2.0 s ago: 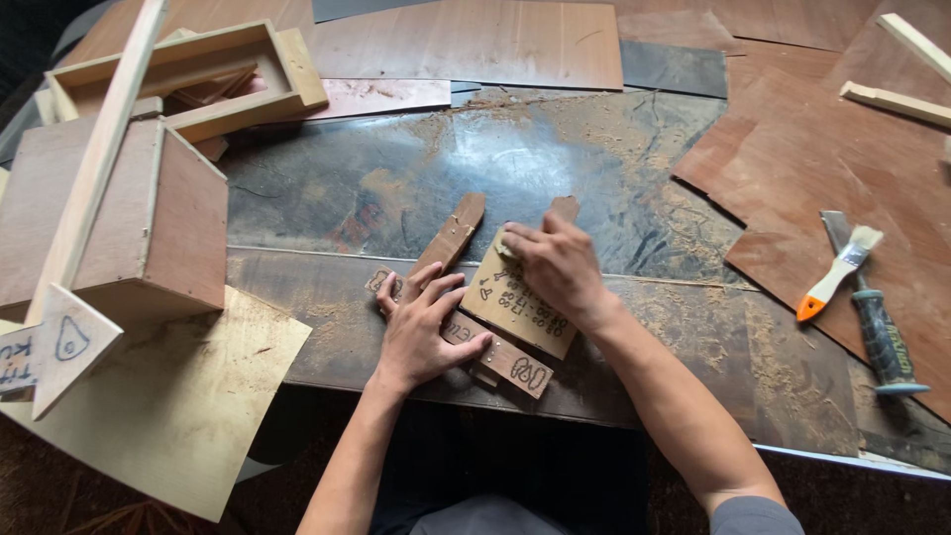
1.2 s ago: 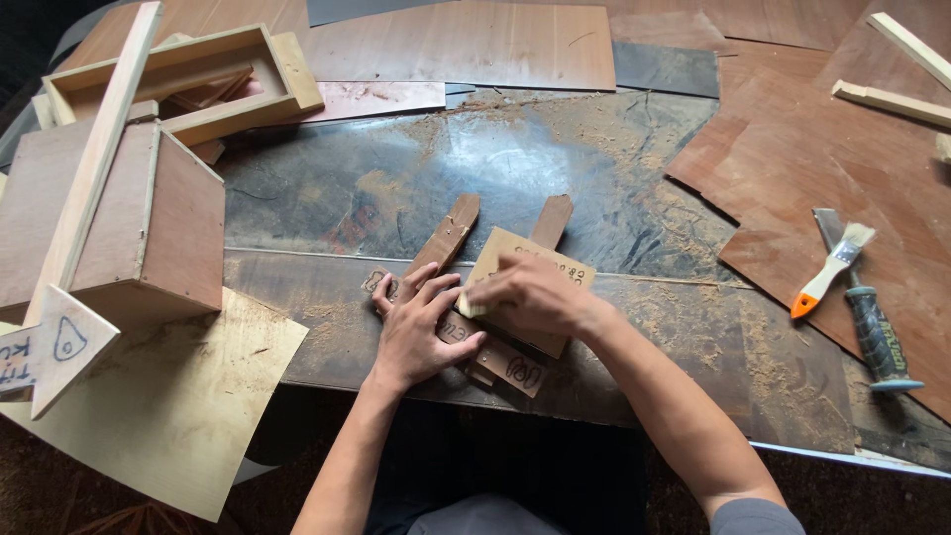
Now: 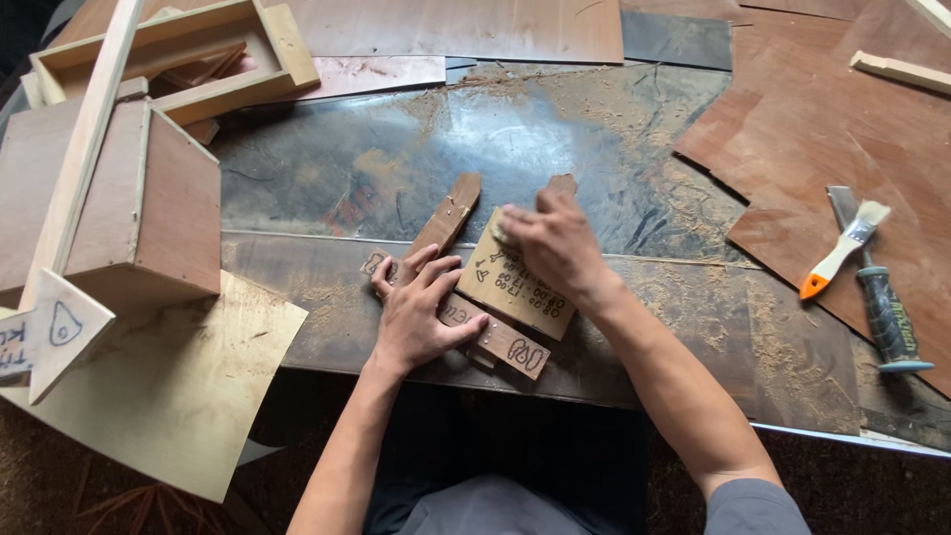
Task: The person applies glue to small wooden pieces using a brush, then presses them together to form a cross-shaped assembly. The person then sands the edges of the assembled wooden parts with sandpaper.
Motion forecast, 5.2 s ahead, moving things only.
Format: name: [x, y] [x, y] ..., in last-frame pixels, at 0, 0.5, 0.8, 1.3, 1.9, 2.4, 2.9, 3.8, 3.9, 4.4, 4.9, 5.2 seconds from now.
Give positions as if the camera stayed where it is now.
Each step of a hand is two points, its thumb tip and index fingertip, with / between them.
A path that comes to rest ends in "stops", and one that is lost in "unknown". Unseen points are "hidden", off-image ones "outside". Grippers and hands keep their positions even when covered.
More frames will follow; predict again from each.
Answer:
small folded piece of sandpaper: [502, 232] [466, 299] [462, 299] [503, 234] [502, 253] [465, 298] [496, 229] [506, 254] [502, 251] [496, 285] [501, 293] [505, 283]
right hand: [504, 236]/[503, 241] [489, 284]/[481, 287] [493, 279]/[473, 279] [500, 249]/[490, 243] [494, 266]/[492, 260] [490, 276]/[480, 273] [499, 244]/[498, 251] [500, 268]/[494, 261] [509, 261]/[504, 264] [505, 275]/[494, 275] [508, 290]/[494, 283] [512, 280]/[497, 280]

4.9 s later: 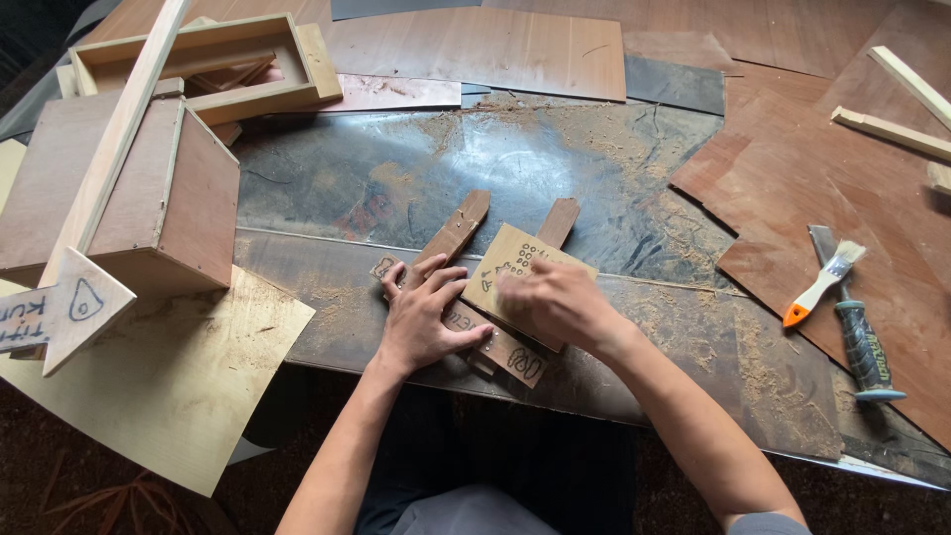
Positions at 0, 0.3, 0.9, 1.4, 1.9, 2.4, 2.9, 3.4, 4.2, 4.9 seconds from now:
small folded piece of sandpaper: [505, 299] [510, 289] [527, 271] [525, 288] [521, 300] [540, 277] [521, 310] [569, 263] [544, 306] [529, 319]
right hand: [512, 296]/[499, 289] [517, 286]/[502, 286] [526, 280]/[520, 271] [535, 276]/[523, 282] [547, 276]/[519, 283] [549, 281]/[528, 283] [535, 287]/[525, 292] [563, 270]/[553, 273] [559, 292]/[535, 298] [549, 311]/[528, 307]

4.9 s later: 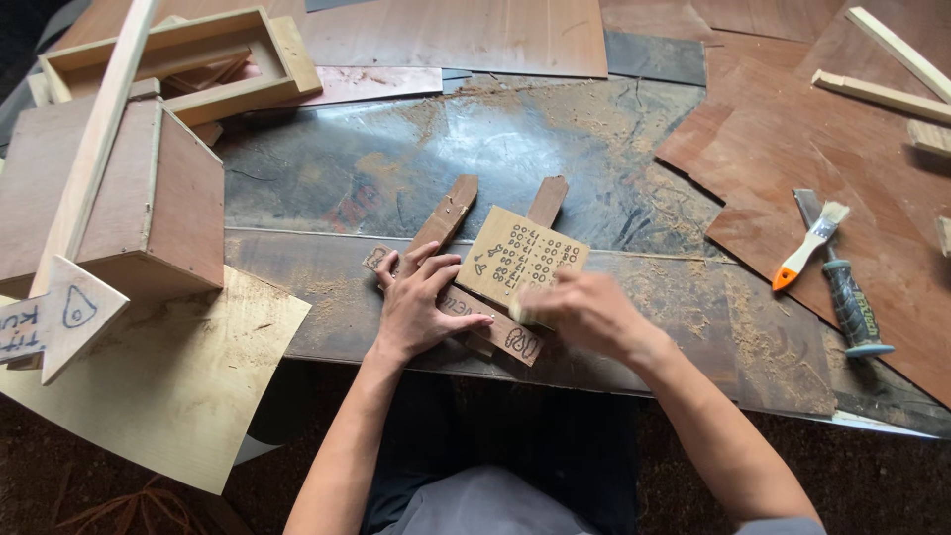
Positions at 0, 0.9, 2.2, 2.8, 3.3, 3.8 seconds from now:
small folded piece of sandpaper: [522, 309] [577, 261] [577, 277] [555, 309] [573, 279] [556, 305]
right hand: [541, 300]/[520, 297] [575, 278]/[562, 274] [574, 295]/[562, 286] [571, 294]/[553, 299] [570, 284]/[555, 287] [563, 288]/[549, 293]

